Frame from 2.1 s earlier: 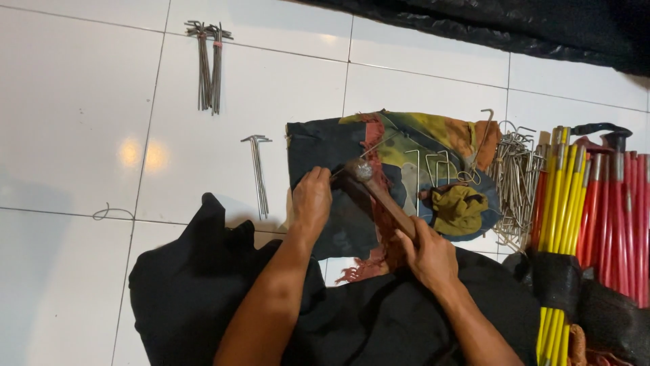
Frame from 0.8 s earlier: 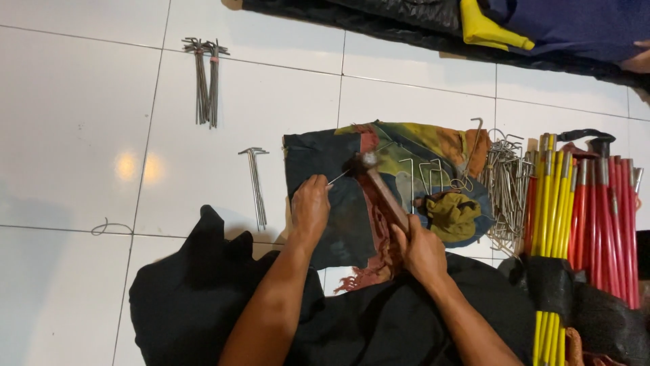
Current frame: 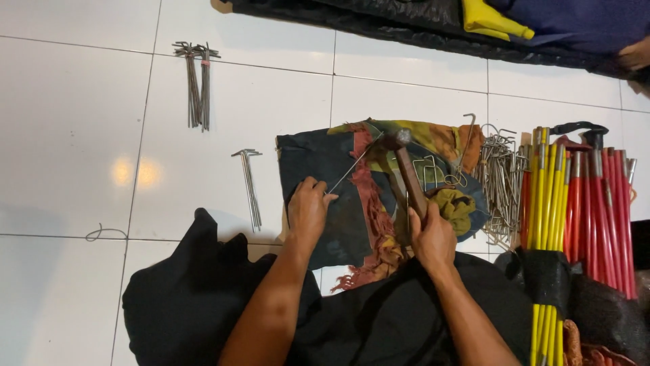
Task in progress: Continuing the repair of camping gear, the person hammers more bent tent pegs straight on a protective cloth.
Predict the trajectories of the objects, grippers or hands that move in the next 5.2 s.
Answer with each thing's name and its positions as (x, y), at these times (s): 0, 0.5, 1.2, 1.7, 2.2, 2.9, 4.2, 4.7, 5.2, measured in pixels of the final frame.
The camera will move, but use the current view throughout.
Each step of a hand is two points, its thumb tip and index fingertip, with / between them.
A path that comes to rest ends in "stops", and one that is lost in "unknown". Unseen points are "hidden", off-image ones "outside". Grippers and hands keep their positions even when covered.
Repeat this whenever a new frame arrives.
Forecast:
wooden-handled hammer: (408, 175) (402, 170) (376, 200) (383, 189) (398, 164) (408, 167) (353, 196) (397, 169) (405, 165)
metal tent peg: (351, 170) (354, 163) (356, 158) (350, 163) (348, 162) (353, 156) (349, 146) (345, 158) (246, 198)
left hand: (334, 197)/(324, 193) (331, 193)/(325, 191) (330, 194)/(324, 188) (330, 192)/(327, 190) (328, 191)/(322, 192) (324, 186)/(319, 189) (320, 186)/(307, 181) (325, 184)/(319, 182) (228, 145)/(226, 145)
right hand: (410, 212)/(424, 218) (406, 207)/(417, 204) (388, 235)/(399, 226) (392, 223)/(405, 215) (399, 197)/(413, 198) (403, 193)/(407, 199) (372, 225)/(379, 211) (400, 196)/(406, 199) (404, 192)/(406, 198)

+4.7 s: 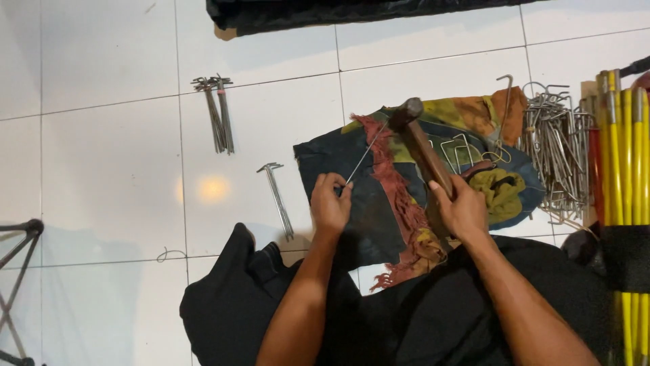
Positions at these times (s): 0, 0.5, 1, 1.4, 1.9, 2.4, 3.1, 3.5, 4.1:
wooden-handled hammer: (427, 156) (435, 150) (436, 149) (437, 149) (437, 148) (464, 143) (609, 142) (585, 153) (566, 145)
metal tent peg: (365, 156) (269, 212) (272, 201) (274, 205) (279, 206) (275, 204) (280, 198) (289, 195) (275, 205)
left hand: (350, 184)/(344, 184) (247, 166)/(246, 167) (253, 177)/(251, 182) (266, 181)/(265, 187) (280, 185)/(266, 184) (276, 185)/(268, 177) (280, 171)/(277, 162) (296, 165)/(292, 154) (407, 145)/(410, 143)
right hand: (433, 184)/(442, 186) (437, 179)/(442, 185) (437, 180)/(441, 190) (436, 180)/(439, 189) (440, 178)/(442, 190) (462, 180)/(456, 188) (578, 169)/(572, 179) (560, 167)/(550, 177) (533, 187)/(549, 188)

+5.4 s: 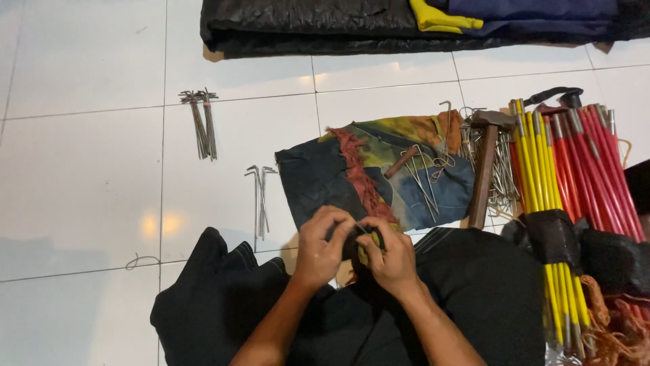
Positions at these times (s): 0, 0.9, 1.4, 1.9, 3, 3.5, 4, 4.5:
metal tent peg: (361, 228) (373, 218) (380, 213) hidden hidden hidden hidden (396, 216)
olive and black rag: (363, 247) (377, 248) (387, 269) (429, 232) (425, 236) (373, 232) (380, 238) (382, 240)
left hand: (351, 220)/(352, 226) (366, 233)/(370, 242) (380, 230)/(385, 238) (354, 229)/(365, 240) (361, 240)/(368, 257) (386, 250)/(387, 264) (381, 260)/(370, 281) (369, 264)/(364, 270)
right hand: (358, 235)/(359, 221) (373, 237)/(372, 223) (387, 244)/(379, 230) (455, 237)/(454, 215) (474, 217)/(456, 215) (404, 227)/(392, 230) (409, 219)/(400, 238) (378, 230)/(383, 254)

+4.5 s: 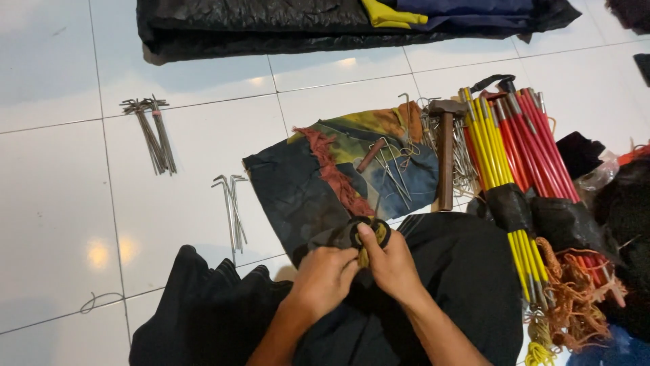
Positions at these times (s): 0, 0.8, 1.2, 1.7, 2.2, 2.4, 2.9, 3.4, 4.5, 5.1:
metal tent peg: (377, 210) (312, 211) (339, 226) (337, 226) (284, 204) (237, 198) (227, 207) (235, 201) hidden hidden
metal tent peg: hidden hidden hidden hidden hidden hidden hidden hidden (414, 165) (333, 214)
olive and black rag: (366, 237) (344, 278) (427, 214) (429, 174) stops
left hand: (357, 262)/(353, 269) (296, 197)/(309, 200) (332, 202)/(344, 210) (328, 201)/(333, 208) (283, 192)/(283, 198) (246, 196)/(245, 201) (226, 208)/(217, 209) (243, 211)/(236, 216) (291, 205)/(288, 208) (316, 209)/(317, 209)
right hand: (363, 227)/(371, 250) (353, 260)/(349, 261) (472, 185)/(469, 189) (367, 247)/(359, 240) (359, 233)/(356, 230) (355, 236)/(353, 233) (355, 234)/(351, 230) (357, 235)/(351, 230) (414, 153)/(409, 147) (351, 217)/(347, 228)

